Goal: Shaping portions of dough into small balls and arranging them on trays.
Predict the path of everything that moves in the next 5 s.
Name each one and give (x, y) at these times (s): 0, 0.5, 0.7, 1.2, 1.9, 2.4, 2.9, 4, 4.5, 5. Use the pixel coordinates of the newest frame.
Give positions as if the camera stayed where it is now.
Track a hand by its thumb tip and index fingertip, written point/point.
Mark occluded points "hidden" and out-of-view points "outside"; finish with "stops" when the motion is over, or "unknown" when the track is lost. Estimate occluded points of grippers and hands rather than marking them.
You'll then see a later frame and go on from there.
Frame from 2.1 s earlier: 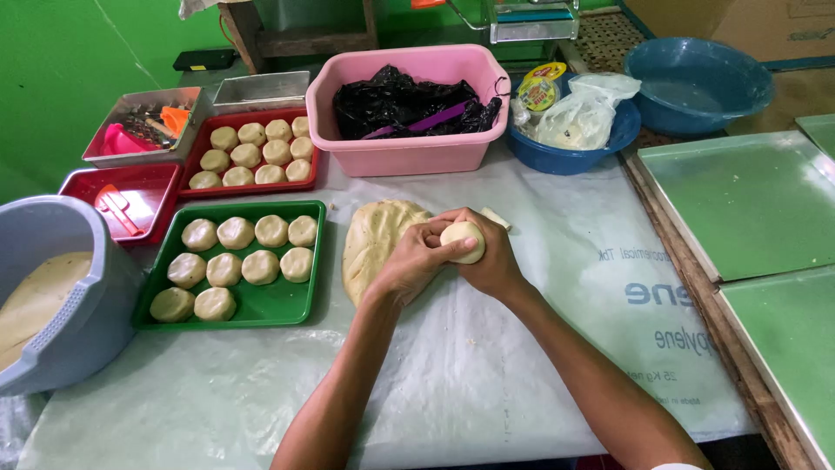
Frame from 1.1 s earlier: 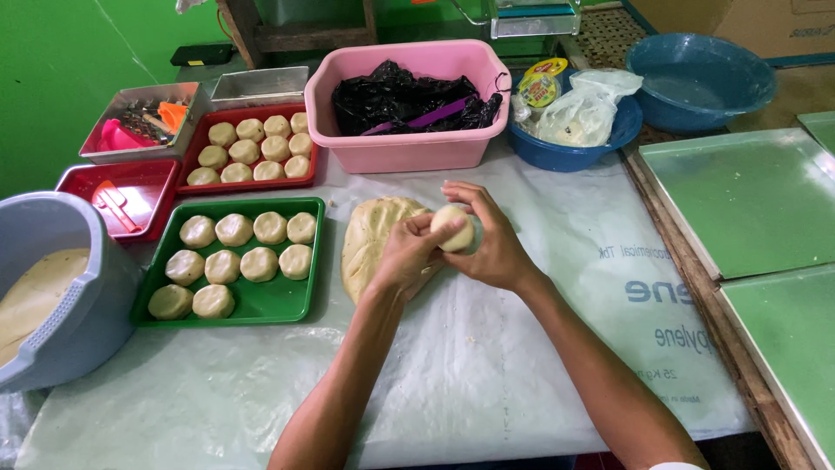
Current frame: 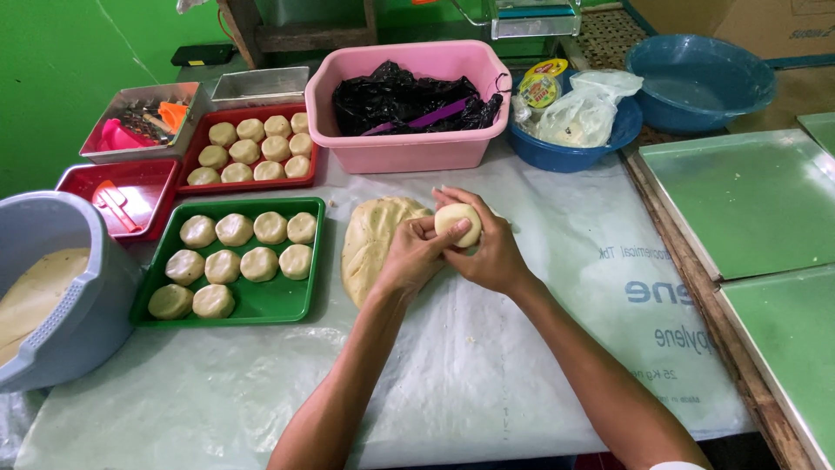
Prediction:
smooth round dough ball: (458, 225) (450, 224) (448, 225) (487, 224) (492, 242) (477, 234) (441, 212) (435, 230) (436, 241) (431, 232)
left hand: (466, 223)/(463, 227) (456, 212)/(455, 220) (450, 214)/(449, 227) (423, 198)/(441, 224) (458, 213)/(468, 237) (482, 231)/(475, 229) (448, 209)/(426, 202) (410, 193)/(449, 213) (416, 192)/(439, 219) (418, 189)/(442, 219)
right hand: (438, 247)/(441, 191) (432, 246)/(438, 196) (434, 247)/(436, 188) (492, 189)/(479, 193) (506, 182)/(491, 225) (506, 182)/(481, 190) (462, 205)/(455, 198) (422, 249)/(429, 221) (425, 277)/(420, 205) (418, 259)/(424, 216)

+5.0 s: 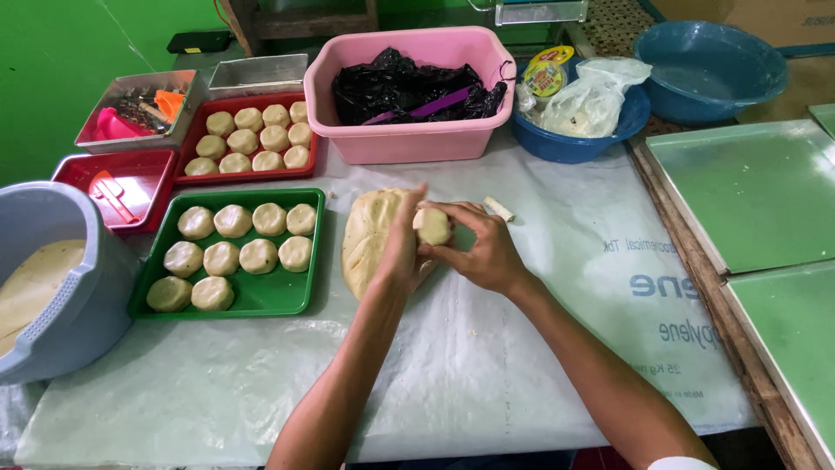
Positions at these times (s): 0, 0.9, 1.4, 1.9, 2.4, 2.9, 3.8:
smooth round dough ball: (433, 226) (465, 224) (491, 205) (483, 217) (469, 209) (452, 208) (462, 219)
left hand: (420, 183)/(444, 213) (487, 238)/(474, 231) (465, 204)/(455, 217) (475, 205)/(461, 208) (483, 218)/(463, 205) (474, 217)/(449, 198) (471, 211)/(432, 189)
right hand: (420, 253)/(426, 210) (448, 225)/(429, 204) (463, 210)/(467, 197) (454, 215)/(467, 222) (467, 209)/(453, 202) (446, 231)/(464, 163) (441, 220)/(445, 196)

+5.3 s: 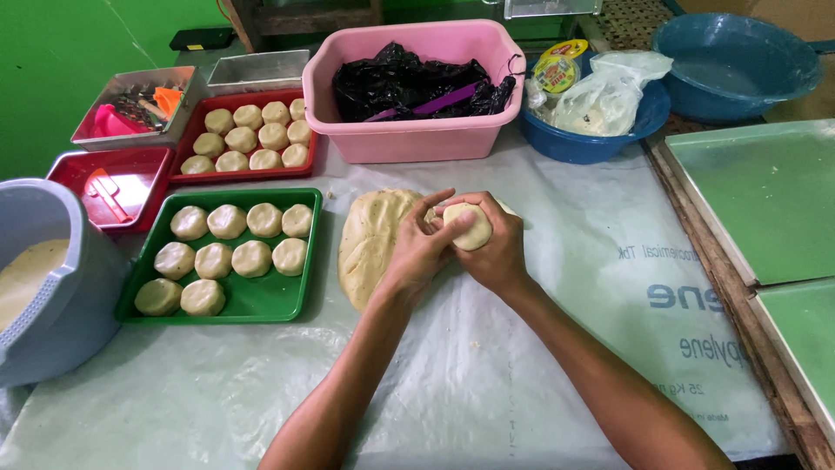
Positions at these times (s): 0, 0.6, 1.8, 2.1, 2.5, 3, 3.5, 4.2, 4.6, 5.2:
smooth round dough ball: (467, 226) (478, 218) (469, 224) (464, 220) (450, 218) (439, 211) (455, 231) (467, 221) (463, 229) (462, 228)
left hand: (467, 217)/(447, 194) (428, 195)/(436, 196) (447, 201)/(457, 210) (453, 204)/(463, 211) (449, 209)/(432, 194) (426, 195)/(433, 198) (455, 207)/(460, 222) (482, 235)/(451, 195) (466, 213)/(441, 195) (474, 223)/(442, 191)
right hand: (440, 227)/(443, 205) (452, 217)/(458, 180) (448, 224)/(459, 200) (443, 227)/(456, 201) (428, 241)/(458, 163) (427, 238)/(444, 172) (428, 244)/(439, 191) (445, 222)/(442, 183) (436, 240)/(438, 213) (441, 243)/(437, 213)

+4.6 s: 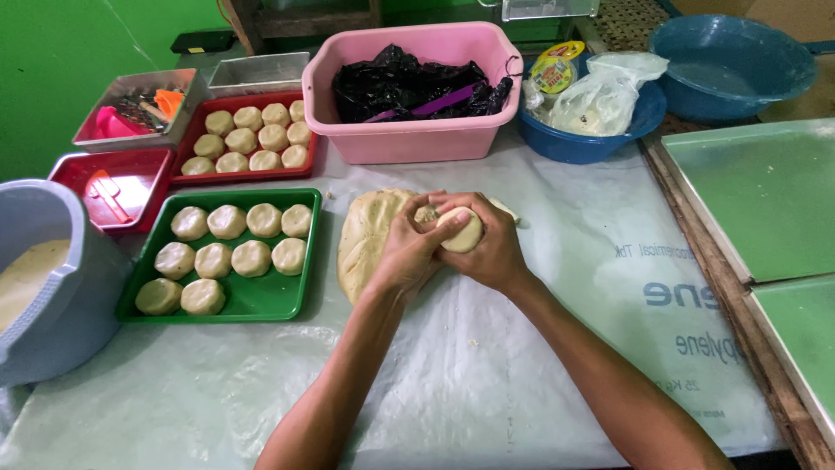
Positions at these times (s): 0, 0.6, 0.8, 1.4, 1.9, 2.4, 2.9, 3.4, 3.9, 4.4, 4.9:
smooth round dough ball: (459, 228) (459, 228) (456, 227) (474, 217) (471, 217) (464, 225) (459, 228) (453, 215) (460, 219) (469, 225) (467, 225)
left hand: (462, 213)/(438, 196) (470, 222)/(439, 191) (468, 219)/(437, 189) (480, 231)/(438, 185) (467, 225)/(438, 191) (453, 207)/(444, 193) (447, 202)/(439, 189) (418, 193)/(424, 180) (430, 207)/(434, 190) (449, 202)/(444, 192) (445, 209)/(434, 193)
right hand: (433, 240)/(434, 213) (437, 243)/(433, 213) (434, 246)/(428, 210) (454, 225)/(462, 202) (455, 226)/(457, 199) (438, 233)/(445, 211) (431, 242)/(443, 209) (422, 236)/(443, 174) (432, 232)/(441, 185) (430, 236)/(448, 182) (430, 252)/(441, 206)

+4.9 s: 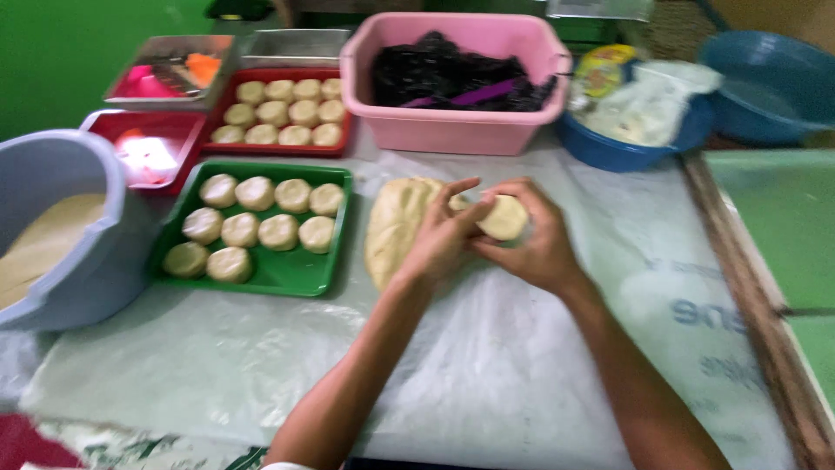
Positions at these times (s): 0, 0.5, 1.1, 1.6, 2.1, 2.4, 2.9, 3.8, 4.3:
smooth round dough ball: (502, 217) (526, 194) (260, 287) (249, 295) (289, 277) stops
left hand: (484, 198)/(470, 182) (441, 230)/(459, 225) (513, 365)/(515, 364) (512, 373)/(513, 353) (534, 373)/(529, 357) (548, 341)/(554, 323) (497, 207)/(500, 192) (511, 267)/(501, 221) (502, 249)/(498, 230)
right hand: (466, 240)/(484, 194) (517, 220)/(496, 175) (243, 308)/(241, 290) (238, 294)/(233, 281) (297, 215)/(287, 209) (499, 206)/(492, 192) (501, 252)/(501, 212) (506, 245)/(502, 225) (509, 246)/(509, 206)

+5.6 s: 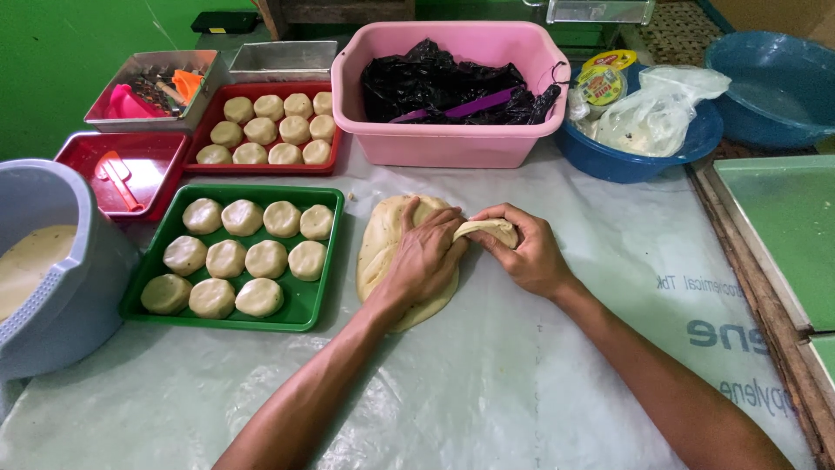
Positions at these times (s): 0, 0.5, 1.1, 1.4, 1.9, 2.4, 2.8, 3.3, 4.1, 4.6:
small ragged piece of dough: (489, 231) (491, 243) (514, 233) (513, 233) (504, 238) (496, 241) (508, 240) (520, 241) (518, 247) (506, 248)
left hand: (465, 240)/(466, 240) (471, 252)/(459, 248) (465, 243)/(463, 227) (471, 234)/(465, 238) (467, 235)/(476, 215) (475, 242)/(471, 201) (469, 249)/(468, 231) (462, 243)/(468, 227) (460, 215)/(458, 226) (497, 245)/(480, 200)
right hand: (473, 237)/(472, 222) (465, 249)/(463, 230) (502, 215)/(494, 207) (492, 225)/(490, 233) (478, 239)/(476, 223) (474, 238)/(469, 240) (497, 213)/(489, 221) (520, 218)/(497, 216) (498, 214)/(508, 244) (487, 234)/(479, 242)

